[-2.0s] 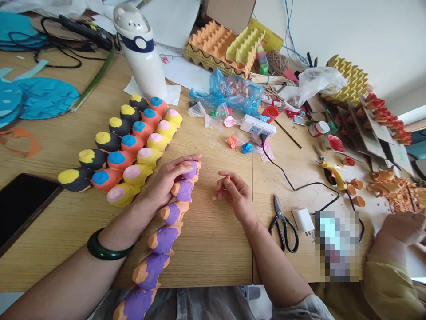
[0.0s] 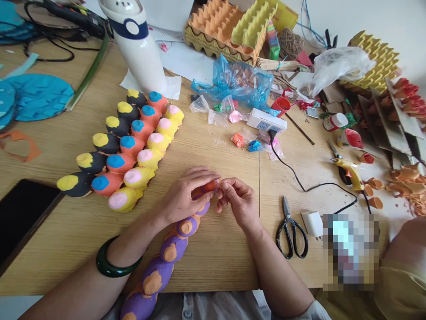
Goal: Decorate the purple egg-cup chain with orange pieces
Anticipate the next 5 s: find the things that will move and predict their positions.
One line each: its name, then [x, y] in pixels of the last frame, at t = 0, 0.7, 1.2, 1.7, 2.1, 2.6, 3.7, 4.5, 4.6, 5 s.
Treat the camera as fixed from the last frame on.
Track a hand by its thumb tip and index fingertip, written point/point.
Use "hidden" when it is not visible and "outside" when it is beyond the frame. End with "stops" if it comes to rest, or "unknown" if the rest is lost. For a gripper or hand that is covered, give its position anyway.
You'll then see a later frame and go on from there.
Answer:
small orange clay piece: [217, 185] [217, 187] [218, 187] [217, 187] hidden hidden [227, 197] hidden hidden hidden
left hand: [214, 192]/[222, 177] [215, 189]/[223, 183] [216, 189]/[222, 180] [215, 190]/[224, 181] [214, 190]/[223, 187] [215, 190]/[223, 187] [214, 186]/[221, 188] [214, 188]/[213, 174] [216, 189]/[214, 170] [218, 192]/[219, 173]
right hand: [223, 183]/[219, 190] [221, 185]/[217, 199] [223, 185]/[217, 199] [221, 186]/[217, 195] [221, 186]/[217, 195] [220, 186]/[216, 194] [214, 194]/[215, 186] [222, 178]/[221, 183] [221, 178]/[221, 185] [223, 183]/[223, 186]

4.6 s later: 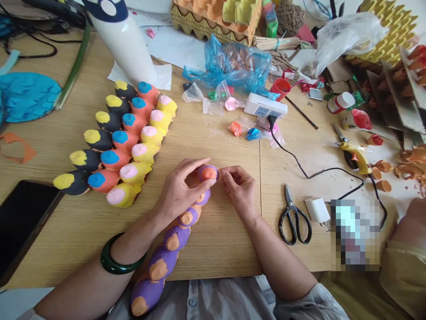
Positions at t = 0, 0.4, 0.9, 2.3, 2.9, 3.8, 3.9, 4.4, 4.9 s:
purple egg-cup chain: [176, 239] [178, 240] [178, 241] [167, 251] [167, 253] [166, 254] [167, 254] [170, 251] [173, 250]
left hand: [215, 180]/[212, 161] [217, 183]/[217, 163] [218, 185]/[220, 166] [206, 171]/[217, 169] [208, 185]/[220, 168] [207, 171]/[220, 162] [208, 172]/[220, 167] [207, 175]/[212, 151] [177, 169]/[188, 159]
right hand: [220, 169]/[220, 175] [222, 173]/[221, 177] [221, 176]/[219, 178] [208, 183]/[213, 196] [208, 182]/[212, 193] [210, 180]/[214, 193] [210, 181]/[214, 193] [213, 178]/[218, 190] [215, 176]/[220, 189]

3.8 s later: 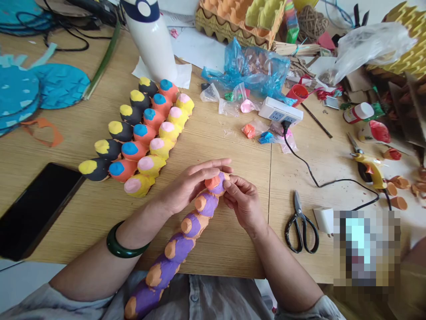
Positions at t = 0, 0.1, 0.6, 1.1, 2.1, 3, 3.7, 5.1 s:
purple egg-cup chain: [178, 246] [179, 247] [182, 244] [184, 243] [185, 246] [186, 247] [188, 248] [186, 235]
left hand: [222, 171]/[234, 163] [223, 172]/[234, 167] [222, 175]/[227, 152] [190, 166]/[200, 157] [201, 163]/[202, 166] [217, 181]/[224, 183] [219, 176]/[225, 167] [222, 176]/[224, 157]
right hand: [224, 180]/[226, 193] [224, 181]/[225, 192] [227, 178]/[230, 190] [228, 176]/[232, 190] [228, 177]/[232, 191] [231, 177]/[233, 191] [231, 177]/[234, 193] [237, 171]/[230, 172]

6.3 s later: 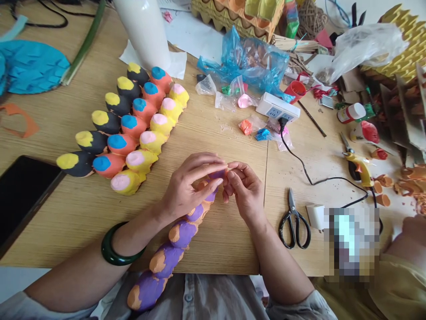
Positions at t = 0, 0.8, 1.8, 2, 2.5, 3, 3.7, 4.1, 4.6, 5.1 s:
small orange clay piece: [228, 170] [224, 174] [231, 172] [233, 172] hidden hidden [240, 177] [238, 177] [236, 178] hidden
left hand: [220, 178]/[230, 167] [224, 179]/[229, 169] [221, 178]/[226, 181] [220, 176]/[224, 177] [220, 178]/[230, 177] [216, 174]/[219, 155] [222, 177]/[222, 160] stops
right hand: [229, 171]/[227, 168] [227, 175]/[224, 174] [225, 176]/[222, 181] [234, 171]/[233, 170] [229, 174]/[225, 181] [226, 168]/[225, 174] [224, 173]/[223, 174] [223, 174]/[223, 173] [222, 174]/[220, 173] [225, 169]/[224, 182]

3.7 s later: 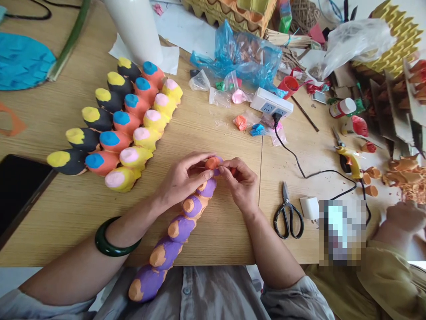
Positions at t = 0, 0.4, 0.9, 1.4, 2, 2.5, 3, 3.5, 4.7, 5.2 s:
purple egg-cup chain: [180, 228] [179, 230] [178, 230] [175, 230] [173, 232] [173, 233] [172, 235] [173, 235] [173, 235] [170, 237]
left hand: [217, 171]/[218, 156] [216, 173]/[218, 157] [218, 169]/[216, 157] [215, 166]/[216, 156] [216, 166]/[216, 161] [216, 166]/[215, 162] [216, 165]/[214, 165] [217, 171]/[217, 162] [216, 169]/[219, 160] [211, 160]/[216, 163]
right hand: [220, 167]/[218, 169] [218, 168]/[219, 168] [217, 169]/[215, 168] [220, 164]/[220, 176] [217, 166]/[218, 180] [215, 168]/[217, 183] [214, 170]/[216, 183] [219, 168]/[220, 182] [220, 168]/[222, 182] [216, 169]/[218, 183]

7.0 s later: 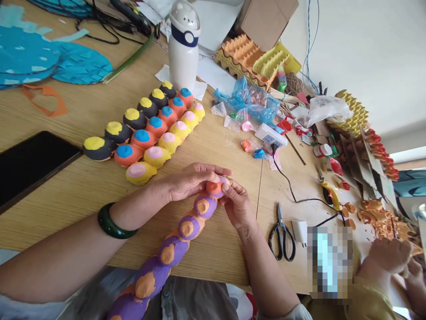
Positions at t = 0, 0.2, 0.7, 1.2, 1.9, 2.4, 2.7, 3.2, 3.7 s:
purple egg-cup chain: [174, 250] [175, 246] [179, 246] [179, 248] [176, 251] [177, 252] [178, 251] [184, 248] [183, 248]
left hand: [223, 180]/[231, 175] [222, 178]/[232, 174] [221, 178]/[232, 170] [224, 180]/[232, 171] [226, 176]/[232, 170] [223, 183]/[236, 172] [224, 182]/[235, 171] [226, 196]/[239, 172] [230, 183]/[241, 173]
right hand: [222, 185]/[220, 191] [223, 184]/[222, 191] [226, 182]/[223, 190] [226, 182]/[223, 189] [227, 180]/[224, 193] [225, 179]/[225, 192] [225, 178]/[225, 189] [230, 175]/[228, 183] [234, 177]/[230, 189]

